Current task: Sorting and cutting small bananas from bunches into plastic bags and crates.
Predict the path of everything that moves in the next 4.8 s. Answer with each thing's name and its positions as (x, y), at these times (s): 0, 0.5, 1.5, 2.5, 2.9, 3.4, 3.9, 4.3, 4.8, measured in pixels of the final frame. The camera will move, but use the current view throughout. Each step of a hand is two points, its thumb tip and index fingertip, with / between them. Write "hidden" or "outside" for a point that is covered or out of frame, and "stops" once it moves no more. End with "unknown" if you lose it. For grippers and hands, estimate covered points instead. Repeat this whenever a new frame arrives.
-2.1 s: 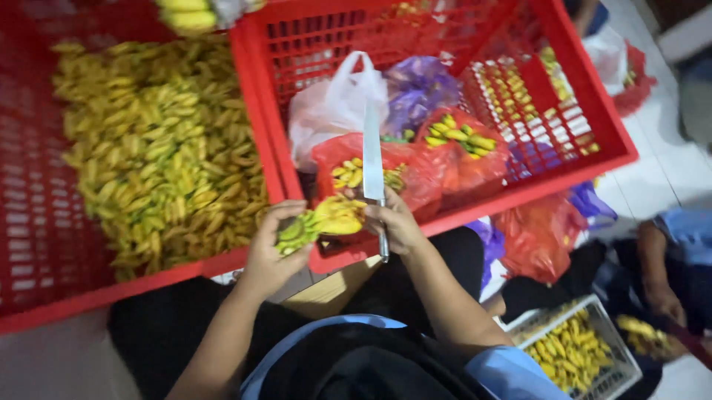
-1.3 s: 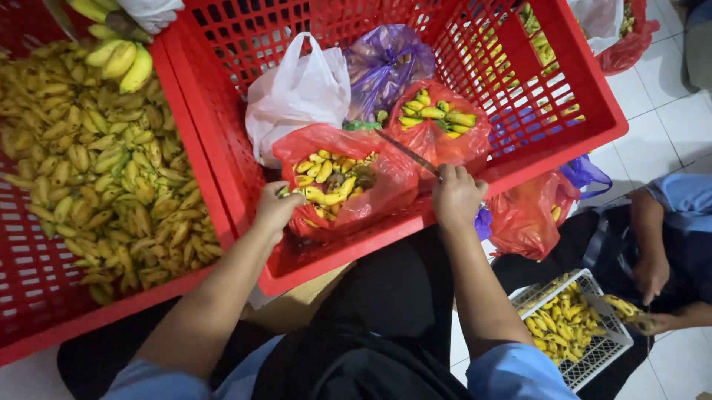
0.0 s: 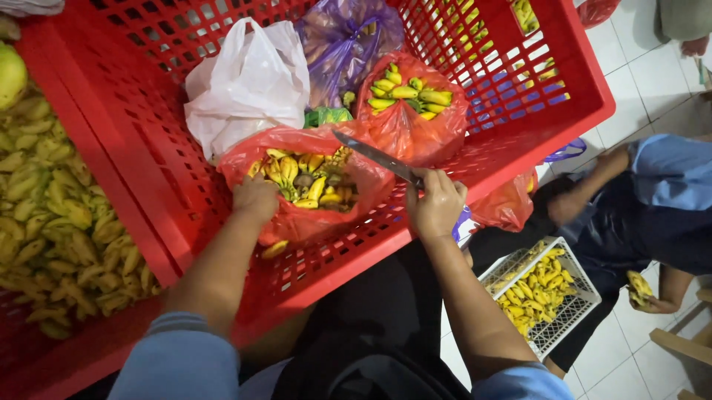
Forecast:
kitchen knife: (385, 161) (378, 160) (376, 159) (365, 140) (375, 134) (458, 113) outside (299, 319) (372, 250)
red plastic bag of bananas and stalks: (306, 183) (301, 182) (301, 194) (295, 191) (317, 197) (305, 223) outside outside outside
left hand: (276, 200)/(272, 194) (290, 219)/(284, 185) (291, 238)/(289, 240) (267, 203)/(223, 190) (266, 205)/(267, 207) (209, 241)/(226, 228) unknown
right hand: (411, 185)/(414, 175) (406, 187)/(407, 175) (408, 186)/(409, 174) (363, 168)/(380, 158) (376, 165)/(384, 171) (429, 137)/(427, 144) unknown

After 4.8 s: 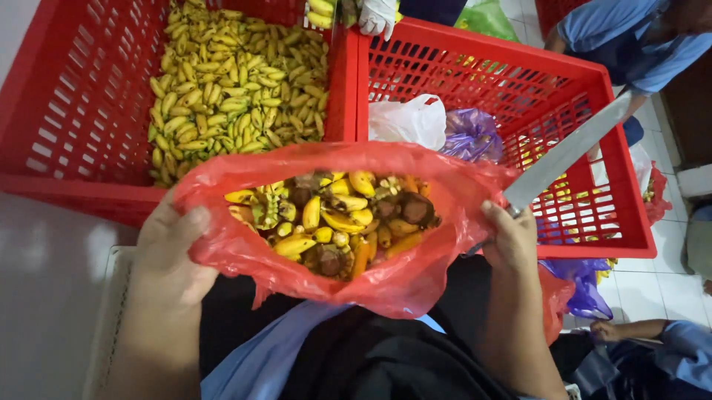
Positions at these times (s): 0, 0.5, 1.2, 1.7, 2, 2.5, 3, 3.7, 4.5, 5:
kitchen knife: (547, 169) (546, 143) (542, 80) (480, 181) (389, 208) (380, 220) (377, 219) (378, 218) (375, 217) (372, 221)
red plastic bag of bananas and stalks: (339, 222) (337, 206) (334, 200) (328, 206) (318, 207) (318, 192) (314, 195) stops
small yellow banana: hidden hidden hidden hidden hidden hidden (286, 216) (227, 132) hidden hidden
left hand: (204, 214)/(210, 193) (163, 162)/(175, 153) (213, 264)/(211, 208) (260, 281)/(259, 232) (277, 283)/(271, 248) (296, 236)/(278, 197) (276, 224)/(282, 213) (204, 131)/(217, 150) (314, 231)/(314, 227) (296, 187)/(304, 167)
right hand: (487, 205)/(498, 197) (497, 181)/(499, 177) (481, 123)/(484, 120) (423, 210)/(449, 190) (376, 258)/(403, 219) (387, 262)/(391, 235) (391, 260)/(392, 246) stops

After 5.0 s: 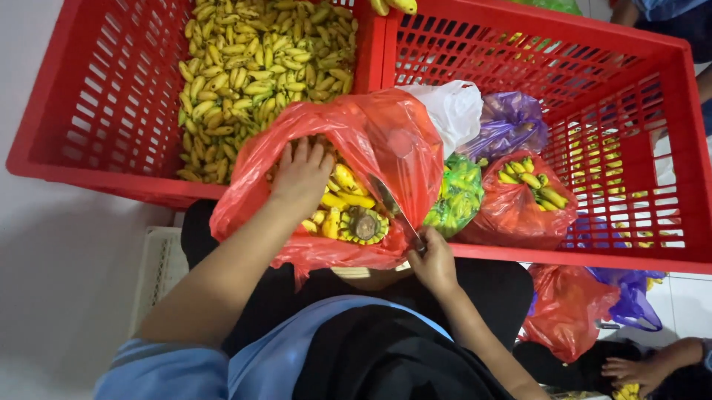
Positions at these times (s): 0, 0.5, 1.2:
left hand: (320, 174)/(329, 154) (312, 213)/(309, 191) (303, 238)/(291, 218)

